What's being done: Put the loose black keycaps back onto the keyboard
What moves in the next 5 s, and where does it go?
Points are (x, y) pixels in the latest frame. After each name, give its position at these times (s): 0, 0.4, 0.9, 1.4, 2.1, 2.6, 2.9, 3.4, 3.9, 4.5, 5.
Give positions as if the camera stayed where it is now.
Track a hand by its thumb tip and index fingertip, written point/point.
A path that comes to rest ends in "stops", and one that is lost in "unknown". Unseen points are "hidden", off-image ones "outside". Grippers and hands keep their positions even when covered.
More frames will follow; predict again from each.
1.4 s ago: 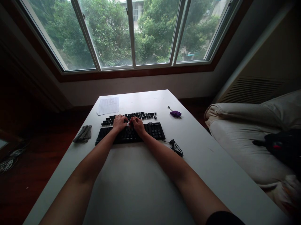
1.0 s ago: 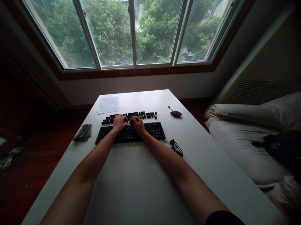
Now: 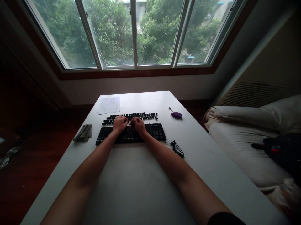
left hand: (127, 122)/(128, 121) (125, 128)/(127, 128) (127, 131)/(128, 129) (129, 134)/(132, 133) stops
right hand: (133, 117)/(132, 122) (134, 117)/(132, 122) (128, 124)/(128, 125) (135, 118)/(134, 118) (131, 122)/(132, 125) (130, 125)/(132, 127) (130, 125)/(133, 128) (130, 125)/(133, 127) (129, 125)/(132, 128) (129, 130)/(130, 130) (129, 130)/(130, 131)

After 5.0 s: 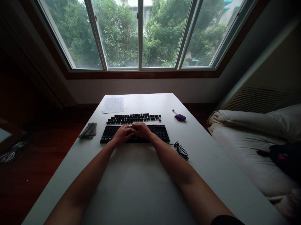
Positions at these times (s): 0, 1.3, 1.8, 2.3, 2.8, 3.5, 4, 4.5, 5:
small keycap puller: (134, 126) (140, 121) (141, 121) (137, 121) stops
black keycap: (134, 129) (138, 126) (139, 125) (136, 124) (129, 124) (128, 124) (128, 124) (129, 124) (130, 125)
left hand: (133, 134)/(134, 133) (133, 134)/(133, 133) (134, 135)/(134, 132) (131, 131)/(133, 129) (129, 127)/(130, 125) (128, 127)/(130, 124) (129, 127)/(130, 124) (130, 128)/(129, 124) (132, 129)/(132, 127)
right hand: (132, 130)/(133, 131) (140, 119)/(139, 124) (142, 118)/(139, 123) (137, 119)/(136, 122) (133, 123)/(134, 122) (133, 123)/(134, 123) (133, 124)/(133, 124) (133, 123)/(134, 123) (134, 121)/(135, 124)

